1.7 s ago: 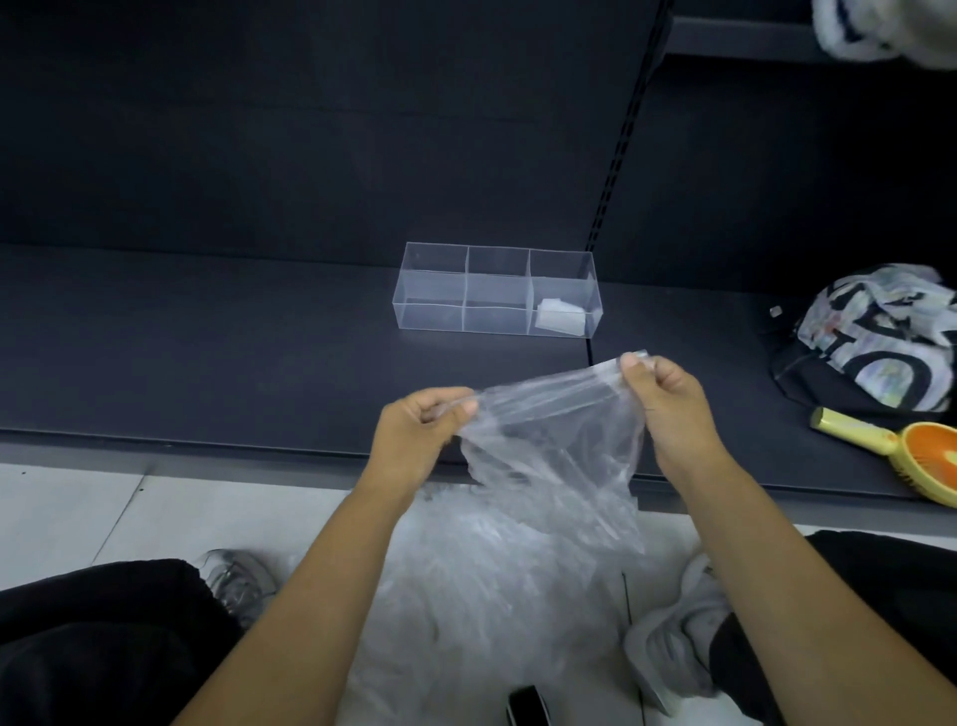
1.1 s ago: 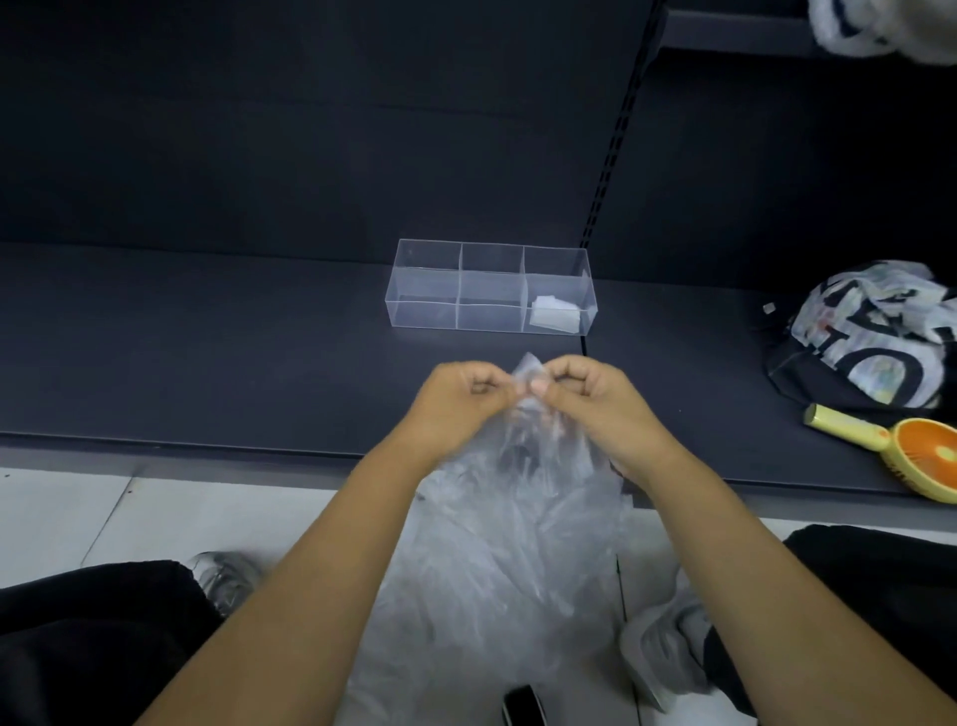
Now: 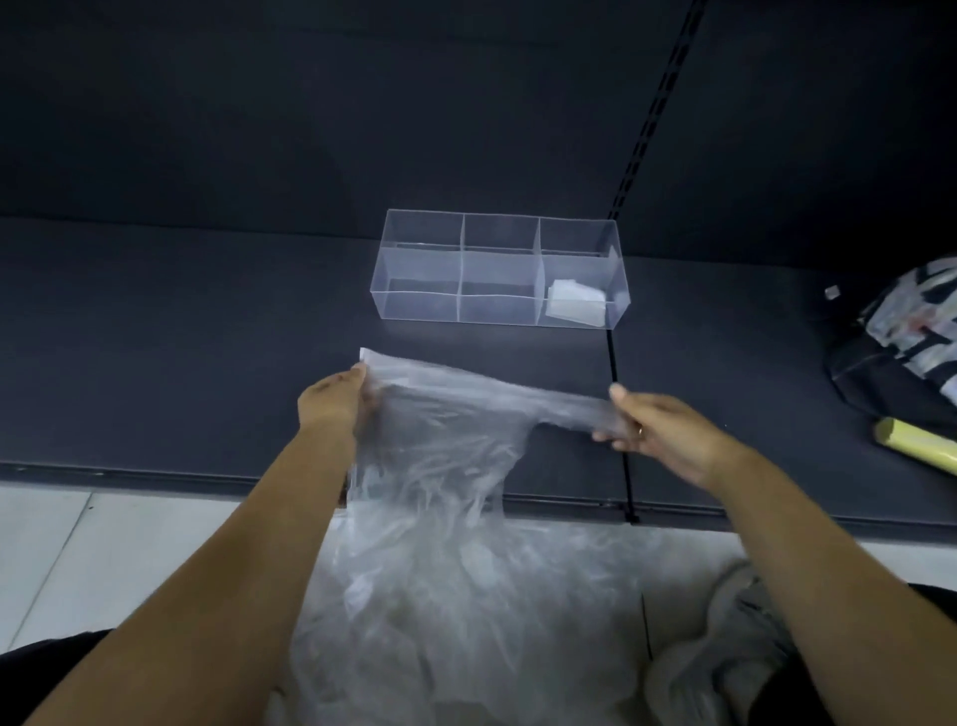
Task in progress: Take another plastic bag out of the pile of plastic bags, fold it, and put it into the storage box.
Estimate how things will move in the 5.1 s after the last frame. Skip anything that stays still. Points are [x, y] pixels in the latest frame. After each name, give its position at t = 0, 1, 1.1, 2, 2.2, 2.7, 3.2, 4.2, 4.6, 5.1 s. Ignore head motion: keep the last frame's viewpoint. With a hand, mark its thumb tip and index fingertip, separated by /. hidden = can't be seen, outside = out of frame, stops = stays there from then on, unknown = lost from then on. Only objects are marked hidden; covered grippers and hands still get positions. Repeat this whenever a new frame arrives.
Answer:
clear plastic bag: [446, 442] [456, 432] [457, 436] [484, 424] [487, 423] [486, 427] [502, 423] [484, 421] [483, 430] [464, 416]
left hand: [362, 363]/[363, 375] [389, 489]/[393, 509] [373, 485]/[374, 504] [388, 481]/[389, 504] [395, 481]/[399, 506] [389, 493]/[402, 522] [426, 395]/[417, 357] [448, 523]/[444, 449] [403, 523]/[431, 478] [384, 437]/[386, 438]
right hand: [607, 391]/[610, 418] [550, 473]/[544, 491] [581, 452]/[586, 491] [659, 425]/[677, 466] [642, 451]/[631, 461] [670, 464]/[677, 451] [452, 406]/[460, 368] [496, 459]/[517, 411] [548, 479]/[578, 421] [605, 448]/[609, 454]

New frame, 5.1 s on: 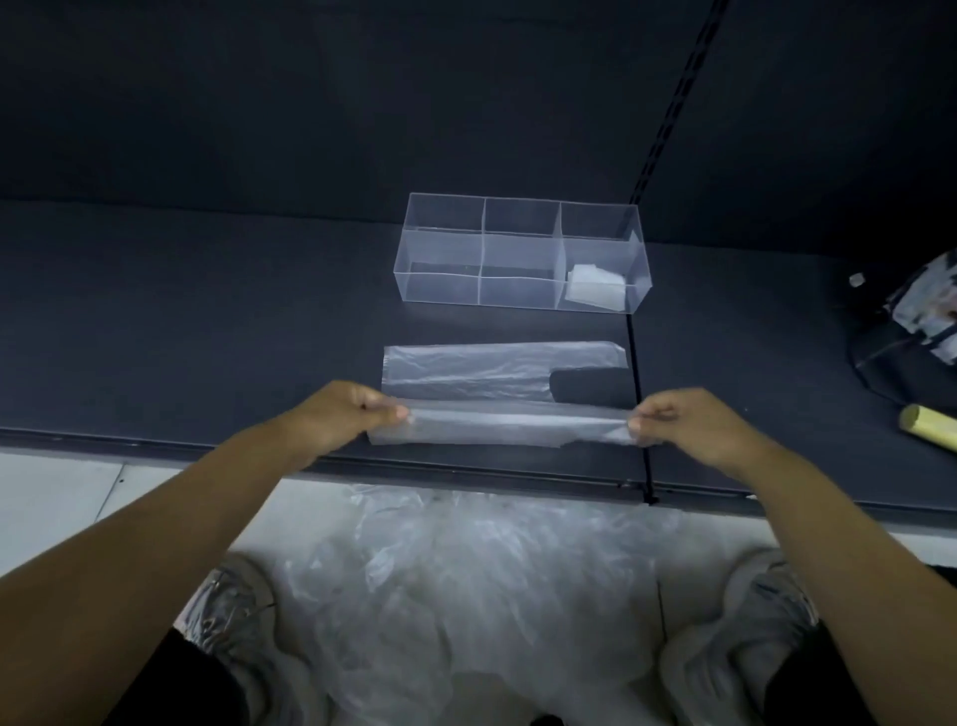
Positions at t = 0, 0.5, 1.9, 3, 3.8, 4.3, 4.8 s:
clear plastic bag: [486, 394] [488, 379] [482, 381] [507, 404] [513, 403] [520, 405] [527, 405]
left hand: [408, 413]/[409, 414] [396, 351]/[380, 351] [487, 439]/[476, 380] [427, 404]/[428, 405] [491, 438]/[481, 390] [494, 438]/[481, 388] [498, 441]/[483, 381]
right hand: [626, 427]/[629, 434] [609, 345]/[620, 358] [545, 413]/[548, 416] [568, 399]/[571, 407] [520, 412]/[512, 369] [642, 399]/[651, 372] [639, 414]/[642, 414]

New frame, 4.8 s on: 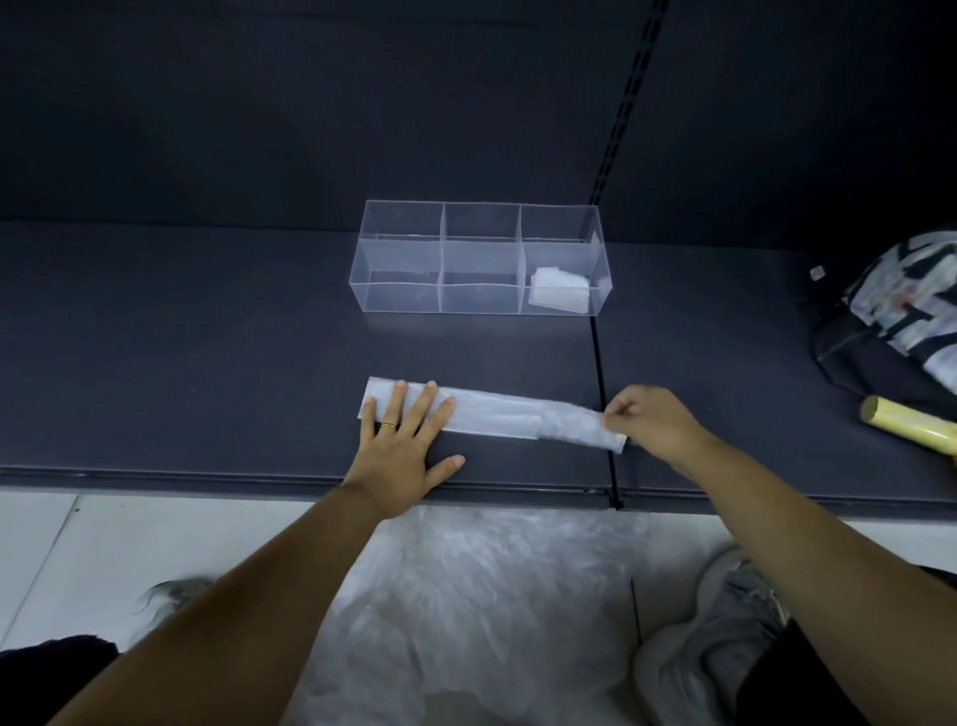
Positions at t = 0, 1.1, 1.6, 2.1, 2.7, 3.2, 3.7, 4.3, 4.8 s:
clear plastic bag: [490, 415] [486, 429] [513, 444] [504, 420] [467, 410] [473, 416] [474, 413] [470, 409] [474, 415]
left hand: [461, 453]/[446, 392] [525, 394]/[541, 395] [655, 528]/[608, 439] [517, 410]/[530, 422] [514, 429]/[511, 401] [504, 455]/[506, 425] [461, 393]/[467, 406] [451, 409]/[444, 374] [466, 396]/[460, 408]
right hand: [604, 419]/[606, 420] [594, 481]/[612, 456] [603, 468]/[603, 481] [534, 470]/[524, 452] [528, 458]/[528, 450] [519, 429]/[522, 428] [496, 418]/[503, 407] [502, 413]/[501, 409] [486, 412]/[494, 391]

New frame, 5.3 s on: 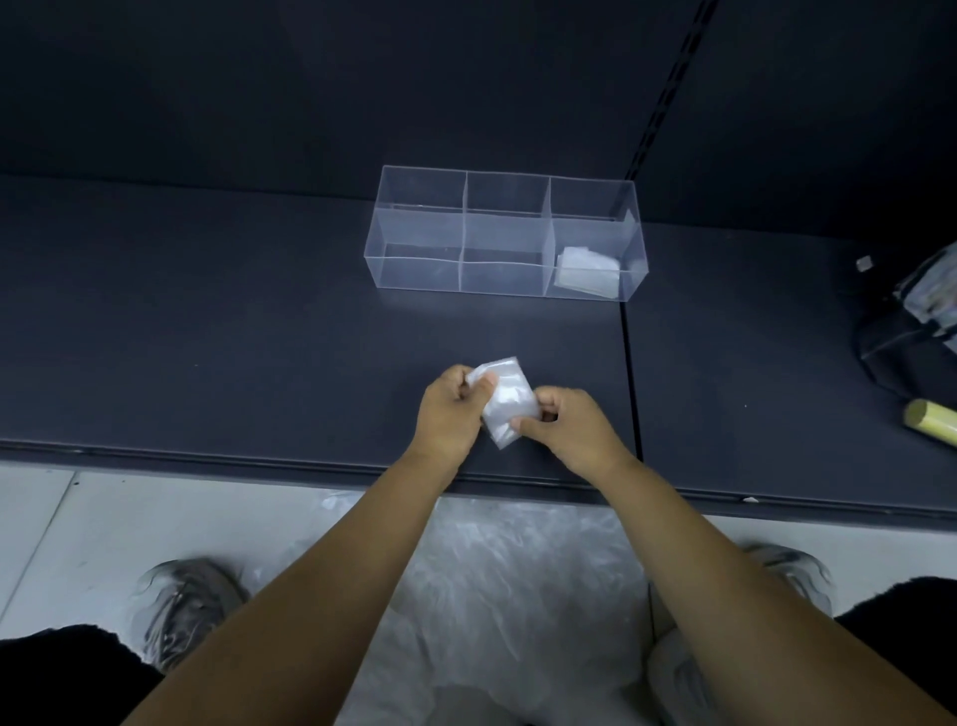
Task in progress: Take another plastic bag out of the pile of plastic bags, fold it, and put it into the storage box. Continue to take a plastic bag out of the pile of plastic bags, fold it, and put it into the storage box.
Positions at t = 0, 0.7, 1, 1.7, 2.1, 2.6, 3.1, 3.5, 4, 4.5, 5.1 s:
clear plastic bag: [507, 400] [523, 416] [523, 420] [515, 416] [556, 314] [585, 258] stops
clear plastic bag: hidden hidden hidden hidden hidden hidden hidden hidden [566, 468] [587, 474] [533, 448]
left hand: [489, 375]/[488, 392] [497, 419]/[507, 396] [528, 428]/[513, 405] [539, 440]/[491, 363] [542, 316]/[542, 312] [527, 314]/[516, 259] [435, 444]/[411, 392] [422, 479]/[396, 426] [501, 419]/[503, 434] [524, 405]/[525, 419] [387, 364]/[395, 400]
right hand: [512, 421]/[515, 417] [548, 423]/[551, 397] [540, 427]/[553, 405] [531, 426]/[538, 411] [569, 319]/[570, 321] [609, 261]/[627, 249] [485, 458]/[501, 464] [506, 575]/[519, 586] [626, 342]/[624, 361] [650, 345]/[622, 374] [631, 363]/[655, 377]

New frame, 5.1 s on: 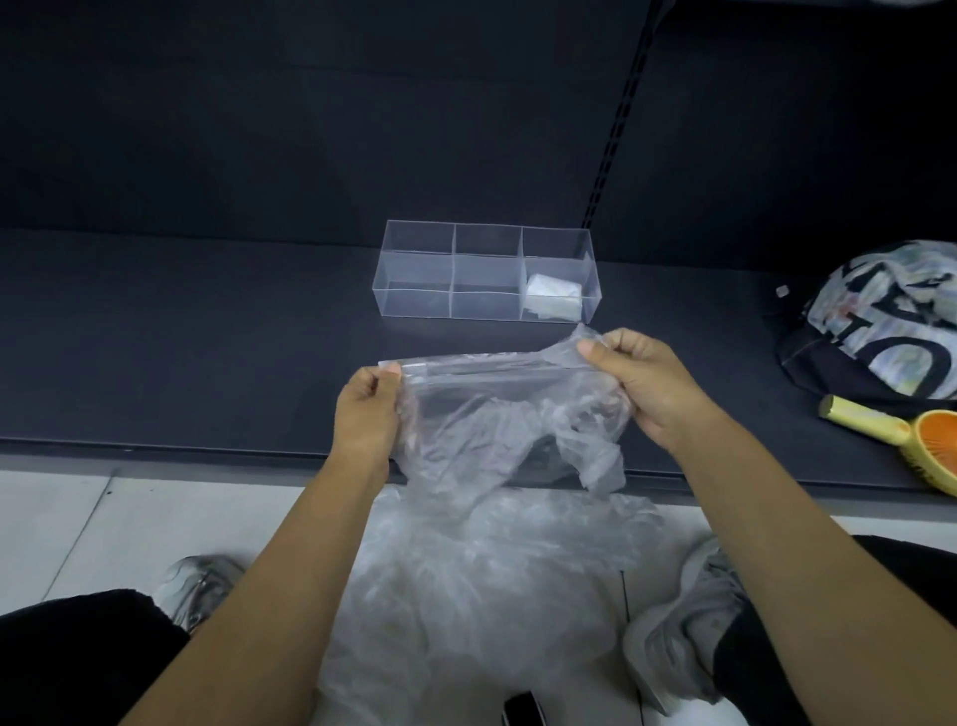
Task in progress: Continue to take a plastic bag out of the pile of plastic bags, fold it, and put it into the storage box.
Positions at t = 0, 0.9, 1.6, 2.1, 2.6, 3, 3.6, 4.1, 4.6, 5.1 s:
clear plastic bag: [505, 419] [472, 396] [461, 396] [493, 415] [494, 411] [497, 408] [500, 402] [496, 412] stops
left hand: [393, 361]/[399, 388] [451, 326]/[449, 344] [402, 333]/[401, 333] [431, 334]/[437, 353] [409, 334]/[407, 332] [378, 359]/[384, 377] [431, 444]/[432, 453] [388, 430]/[389, 448] [453, 411]/[426, 368] [453, 523]/[450, 452]
right hand: [573, 349]/[591, 359] [508, 378]/[526, 362] [615, 335]/[610, 336] [605, 329]/[601, 331] [616, 335]/[608, 338] [629, 328]/[624, 349] [611, 437]/[610, 454] [654, 432]/[663, 420] [467, 422]/[484, 382] [540, 438]/[559, 404]

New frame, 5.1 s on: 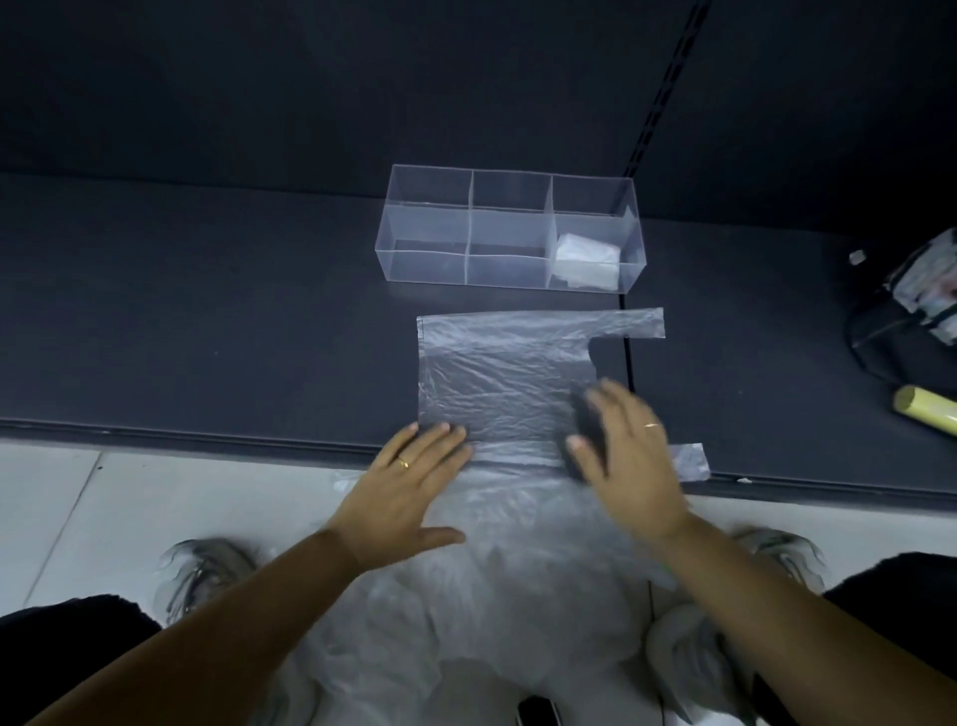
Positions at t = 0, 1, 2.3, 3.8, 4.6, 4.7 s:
clear plastic bag: [511, 397] [504, 363] [504, 370] [504, 374] [509, 373] [516, 375]
left hand: [467, 526]/[465, 445] [416, 333]/[407, 338] [450, 401]/[405, 346] [394, 369]/[397, 386] [474, 401]/[449, 354] [477, 402]/[452, 356]
right hand: [569, 433]/[592, 393] [636, 340]/[641, 357] [568, 358]/[586, 315] [548, 362]/[556, 373] [502, 404]/[511, 357] [554, 390]/[568, 345]

